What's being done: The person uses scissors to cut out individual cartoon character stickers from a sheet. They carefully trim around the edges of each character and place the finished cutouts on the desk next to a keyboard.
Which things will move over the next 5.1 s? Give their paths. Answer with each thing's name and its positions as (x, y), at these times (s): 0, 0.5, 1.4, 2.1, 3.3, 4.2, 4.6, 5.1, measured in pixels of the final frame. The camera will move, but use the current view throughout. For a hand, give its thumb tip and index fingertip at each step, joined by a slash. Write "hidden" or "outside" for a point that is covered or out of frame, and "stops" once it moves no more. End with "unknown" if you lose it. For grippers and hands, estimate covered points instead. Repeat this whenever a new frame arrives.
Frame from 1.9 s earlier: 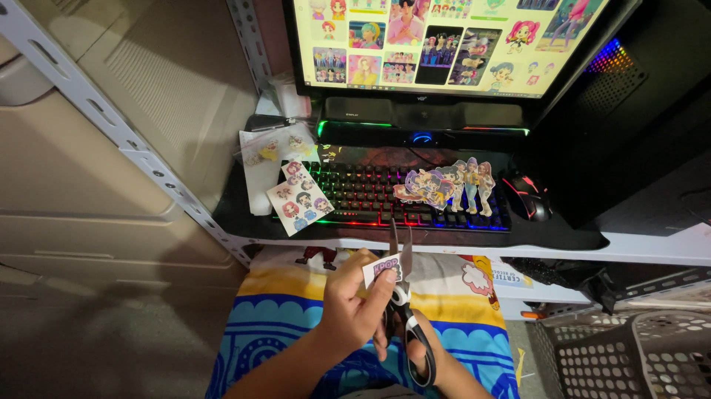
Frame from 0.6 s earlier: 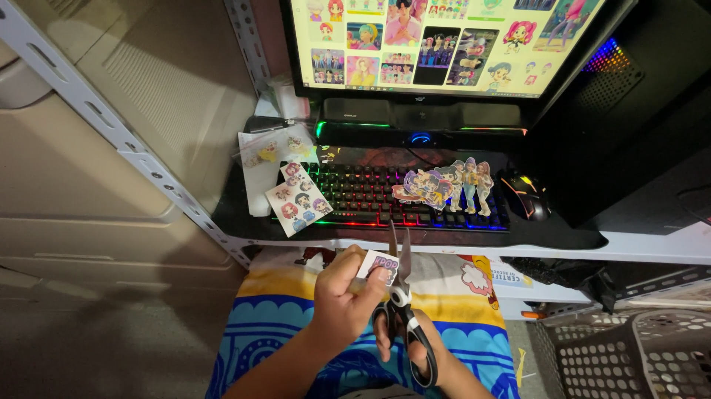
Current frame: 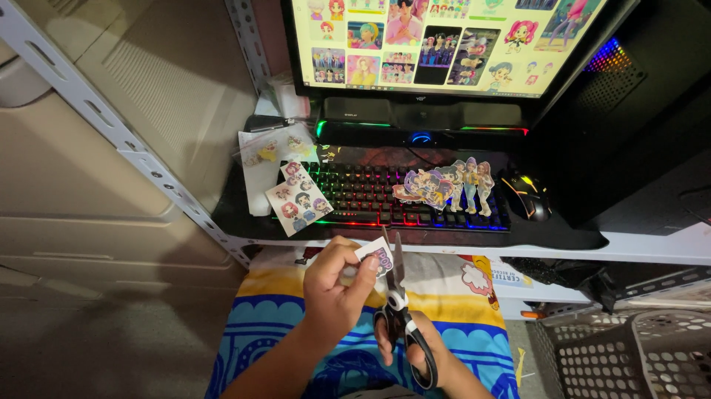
left hand: (373, 258)/(358, 275) (373, 256)/(358, 269) (382, 261)/(367, 272) (386, 260)/(367, 274) (384, 261)/(369, 278) (381, 262)/(372, 279) (370, 253)/(366, 265) (376, 253)/(368, 268)

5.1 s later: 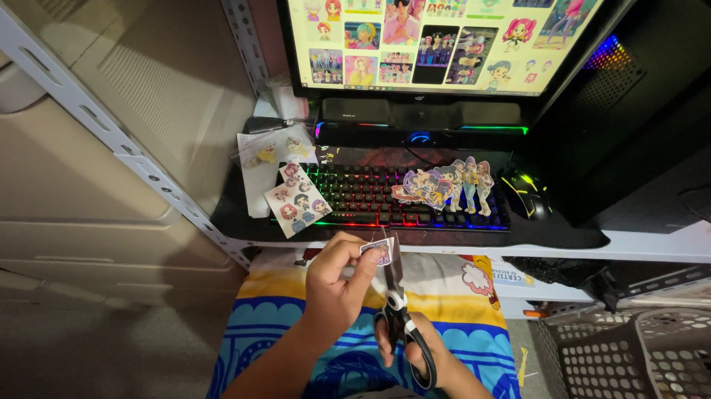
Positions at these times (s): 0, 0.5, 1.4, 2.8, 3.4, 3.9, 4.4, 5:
black and white scissors: (397, 305) (398, 304) (401, 304) (401, 303) (402, 298) (399, 298) (406, 301) (434, 329)
small purple logo sticker: (378, 253) (379, 256) (383, 261) (384, 267) (388, 267) (382, 263) (365, 237) hidden
left hand: (374, 254)/(366, 269) (377, 256)/(372, 268) (385, 260)/(367, 278) (382, 263)/(369, 281) (386, 266)/(376, 281) (376, 257)/(367, 275) (359, 237)/(362, 250) (398, 238)/(412, 247)
right hand: (413, 346)/(385, 352) (413, 347)/(386, 351) (421, 351)/(388, 350) (419, 352)/(387, 350) (417, 344)/(384, 346) (415, 343)/(385, 346) (409, 341)/(388, 327) (420, 353)/(415, 341)

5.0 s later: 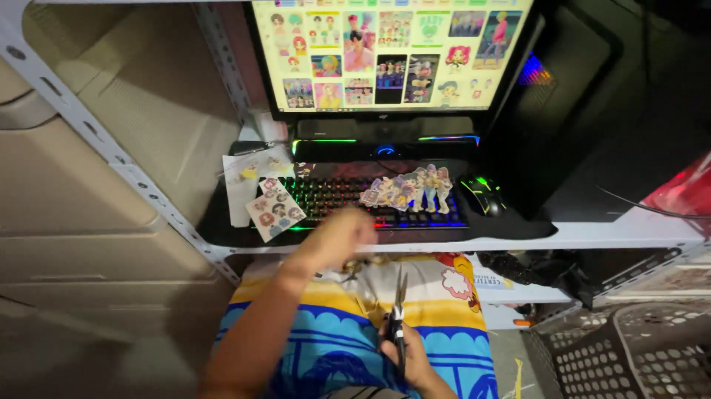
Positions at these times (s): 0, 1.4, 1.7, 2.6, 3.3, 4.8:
black and white scissors: (397, 320) (432, 296) (428, 292) (427, 292) (428, 292) (444, 288)
large cutout of three standing characters: (432, 188) (432, 188) (432, 188) (432, 188) (432, 188) (417, 168)
colorful chibi character group cutout: (386, 193) (391, 190) (376, 196) (376, 192) (370, 199) (362, 202)
left hand: (356, 237)/(370, 244) (396, 203)/(393, 171) (377, 191)/(385, 176) (373, 205)/(379, 193) (371, 198)/(376, 187) (396, 158)/(398, 151)
right hand: (383, 343)/(380, 334) (418, 322)/(414, 321) (413, 318)/(409, 317) (413, 317)/(408, 315) (413, 317)/(409, 313) (428, 310)/(421, 309)

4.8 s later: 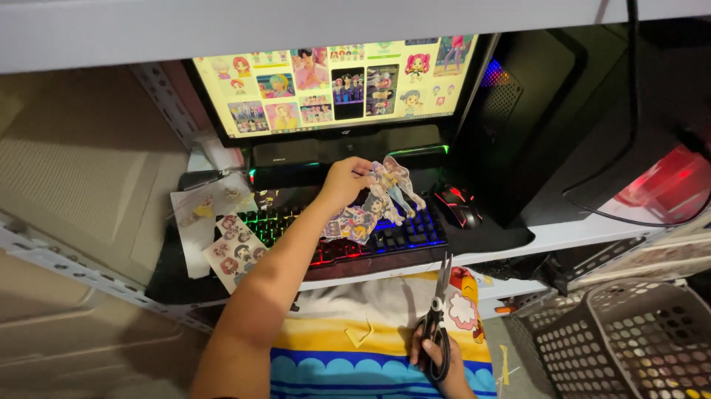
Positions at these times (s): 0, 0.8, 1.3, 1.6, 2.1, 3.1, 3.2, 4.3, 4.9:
black and white scissors: (437, 310) (439, 309) (440, 312) (420, 321) (386, 363) (377, 364) (371, 370) (343, 352) (346, 348)
white sheet of cartoon stickers: (234, 252) (234, 252) (234, 252) (234, 252) (234, 252) (267, 243) (292, 255) (330, 285) (329, 283)
large cutout of three standing characters: (396, 185) (371, 180) (363, 224) stops
left hand: (373, 178)/(374, 169) (345, 194)/(339, 172) (363, 372)/(365, 332) outside outside (250, 264)/(248, 247) (272, 279)/(271, 264) (315, 319)/(310, 290) (315, 317)/(305, 309)
right hand: (423, 337)/(415, 335) (425, 335)/(417, 335) (427, 340)/(417, 339) (409, 354)/(404, 350) outside/(376, 398) outside/(372, 396) outside/(361, 392) (350, 397)/(333, 395) (353, 392)/(343, 398)

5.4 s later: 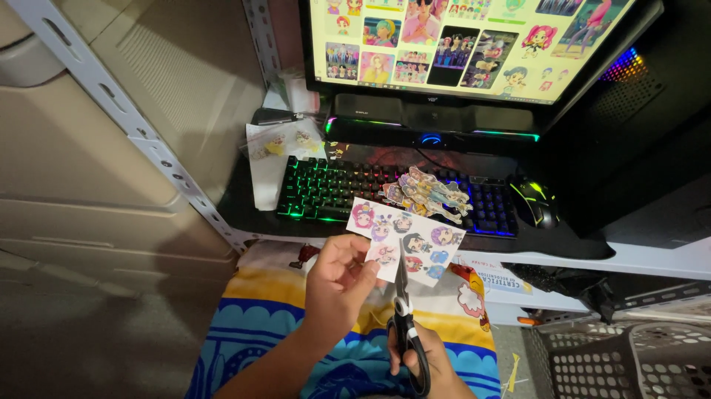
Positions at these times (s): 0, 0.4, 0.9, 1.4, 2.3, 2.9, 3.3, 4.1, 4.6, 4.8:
black and white scissors: (402, 310) (404, 315) (418, 321) (430, 327) (428, 332) (417, 329) (417, 328) (431, 311) (423, 317) (415, 315)
white sheet of cartoon stickers: (407, 239) (405, 243) (418, 264) (416, 268) (418, 275) (415, 277) (388, 264) (306, 169) stops
small pink character sticker: hidden hidden (388, 270) (386, 274) (384, 273) (381, 280) (359, 253) (342, 208) (404, 257) (406, 264)
left hand: (376, 266)/(369, 251) (368, 261)/(381, 236) (376, 266)/(404, 249) (371, 270)/(411, 261) (392, 284)/(420, 270) (389, 290)/(420, 273) (369, 271)/(391, 241) (352, 205)/(345, 205) (401, 259)/(392, 265) (408, 268)/(395, 275)
right hand: (407, 352)/(389, 350) (410, 356)/(389, 357) (431, 362)/(408, 364) (432, 362)/(442, 377) (444, 366)/(434, 373) (434, 366)/(416, 376) (431, 366)/(419, 373) (429, 345)/(416, 339) (425, 363)/(397, 332) (423, 364)/(390, 335)

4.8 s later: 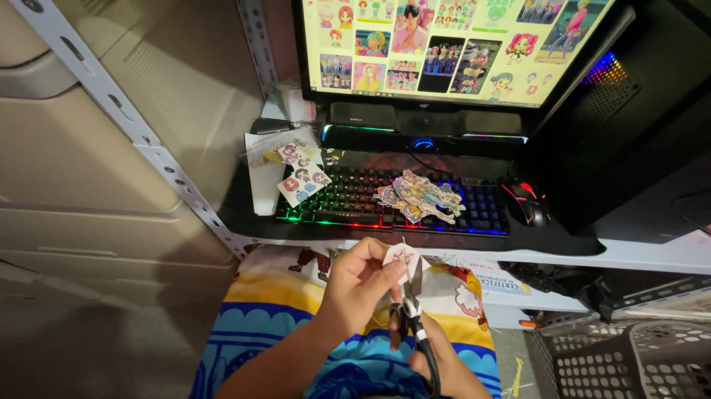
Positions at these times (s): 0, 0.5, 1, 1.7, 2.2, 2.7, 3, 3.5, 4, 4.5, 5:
left hand: (403, 266)/(390, 273) (394, 263)/(391, 260) (403, 273)/(393, 250) (401, 268)/(406, 257) (402, 277)/(408, 251) (401, 275)/(406, 255) (400, 273)/(406, 256) (402, 269)/(409, 256) (405, 270)/(410, 258) (400, 281)/(400, 277) (404, 282)/(401, 282)
right hand: (418, 356)/(388, 332) (430, 352)/(394, 338) (434, 351)/(400, 351) (433, 351)/(400, 347) (433, 351)/(403, 351) (432, 352)/(405, 349) (431, 353)/(401, 347) (432, 354)/(403, 348) (433, 350)/(403, 347) (437, 349)/(404, 351) (432, 349)/(398, 346)

